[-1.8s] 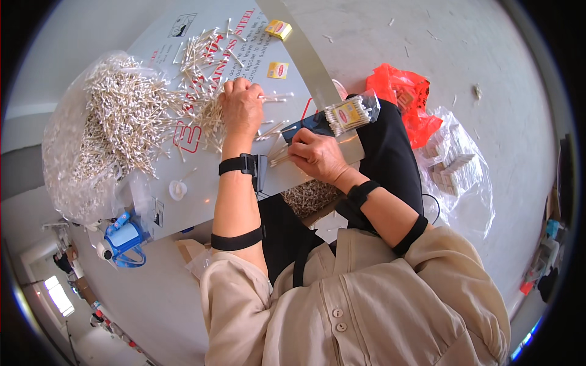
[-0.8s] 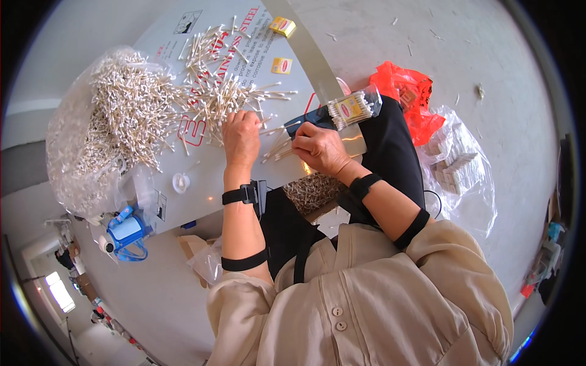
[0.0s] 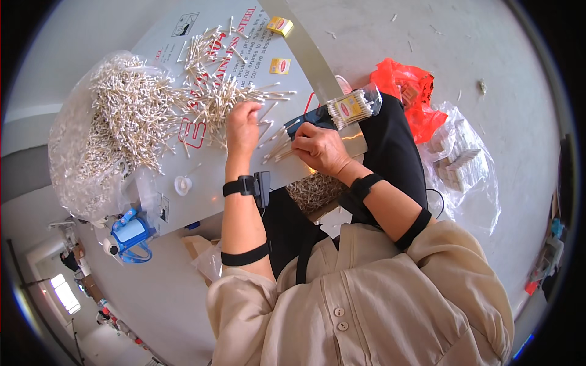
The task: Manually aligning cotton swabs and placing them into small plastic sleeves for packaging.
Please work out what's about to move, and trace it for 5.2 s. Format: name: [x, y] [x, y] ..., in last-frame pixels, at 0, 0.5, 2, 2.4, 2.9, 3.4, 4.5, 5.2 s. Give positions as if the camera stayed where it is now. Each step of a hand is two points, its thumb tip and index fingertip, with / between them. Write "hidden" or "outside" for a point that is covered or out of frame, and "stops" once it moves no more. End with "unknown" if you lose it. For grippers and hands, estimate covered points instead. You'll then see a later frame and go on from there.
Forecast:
bunch of cotton swabs: [279, 149] [278, 149] [280, 142] [276, 141] [283, 137] [290, 133] [292, 129] [285, 136]
left hand: [255, 117]/[258, 110] [244, 139]/[241, 138] [267, 146]/[263, 131] [243, 137]/[239, 123] [252, 130]/[250, 114] [276, 144]/[271, 135] [300, 143]/[275, 117] [262, 132]/[254, 115]
right hand: [297, 148]/[300, 148] [296, 150]/[298, 147] [299, 147]/[300, 144] [299, 116]/[294, 104] [298, 116]/[293, 104] [303, 116]/[300, 108] [307, 113]/[301, 109] [298, 117]/[292, 106]

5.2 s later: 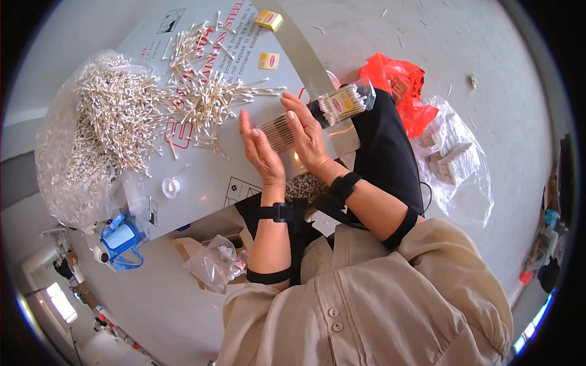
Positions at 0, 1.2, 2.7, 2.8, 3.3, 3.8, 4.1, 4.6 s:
left hand: [252, 130]/[243, 112] [260, 135]/[258, 122] [258, 140]/[256, 132] [261, 134]/[259, 129] [268, 129]/[268, 128] [260, 129]/[260, 127] [273, 155]/[274, 151] [252, 129]/[244, 114]
right hand: [289, 113]/[283, 102] [304, 153]/[303, 148] [295, 160]/[290, 149] [296, 160]/[291, 150] [297, 158]/[291, 150] [297, 158]/[289, 149] [312, 133]/[310, 129] [307, 119]/[304, 110]

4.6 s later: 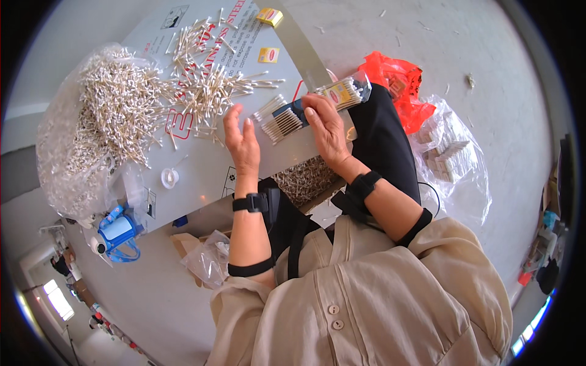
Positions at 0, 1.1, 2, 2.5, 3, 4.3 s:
left hand: [253, 120]/[245, 105] [262, 126]/[258, 114] [268, 127]/[252, 115] [247, 113]/[243, 98] [246, 126]/[231, 112] [301, 135]/[270, 108]
right hand: [306, 110]/[303, 102] [295, 94]/[289, 87] [298, 97]/[290, 90] [283, 102]/[280, 92] [296, 100]/[294, 93] [306, 127]/[304, 123]

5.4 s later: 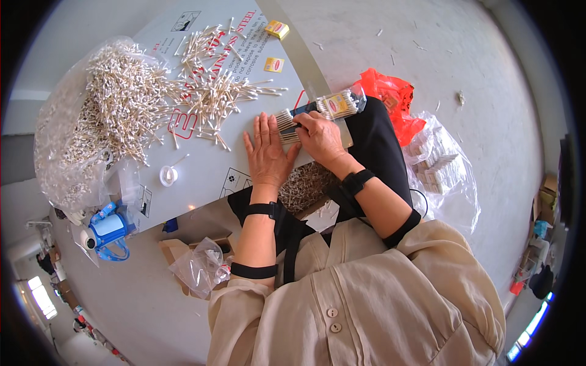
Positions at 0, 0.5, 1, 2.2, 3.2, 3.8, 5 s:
bunch of cotton swabs: [287, 127] [286, 127] [286, 127] [288, 129] [288, 127] [299, 122] [310, 118]
right hand: [300, 130]/[296, 121] [300, 129]/[297, 123] [297, 126]/[296, 120] [300, 146]/[287, 123] [297, 175]/[291, 129] [324, 123]/[322, 93] [332, 104]/[330, 90]

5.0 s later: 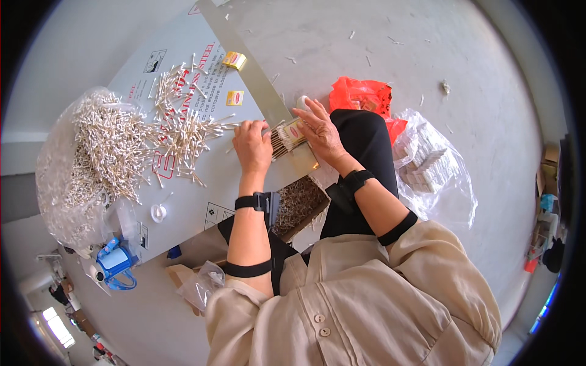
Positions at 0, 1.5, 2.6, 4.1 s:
left hand: [267, 132]/[265, 125] [262, 136]/[250, 122] [278, 132]/[263, 121] [282, 134]/[271, 121]
right hand: [298, 126]/[294, 111] [309, 106]/[301, 101] [302, 116]/[302, 107] [293, 122]/[302, 108]

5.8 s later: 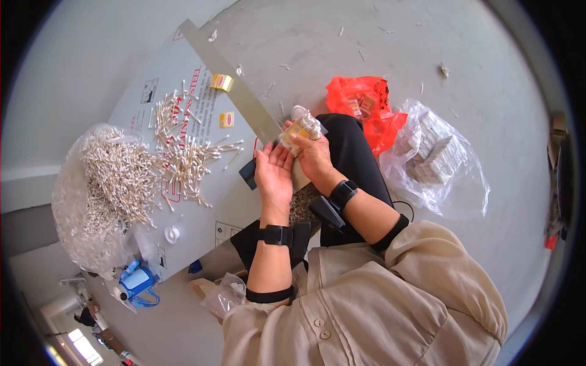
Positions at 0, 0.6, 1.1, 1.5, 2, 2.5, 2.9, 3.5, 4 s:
left hand: [253, 149]/[270, 142] [264, 153]/[265, 139] [271, 153]/[264, 141] [269, 153]/[261, 141] [269, 156]/[258, 144] [299, 156]/[272, 137] [326, 160]/[297, 133] [272, 153]/[255, 139] [270, 147]/[257, 133]
right hand: [292, 133]/[295, 120] [313, 109]/[299, 109] [308, 109]/[296, 111] [302, 113]/[288, 114] [296, 118]/[283, 118] [304, 113]/[288, 113] [321, 109]/[289, 116] [315, 106]/[293, 108] [302, 112]/[289, 116]

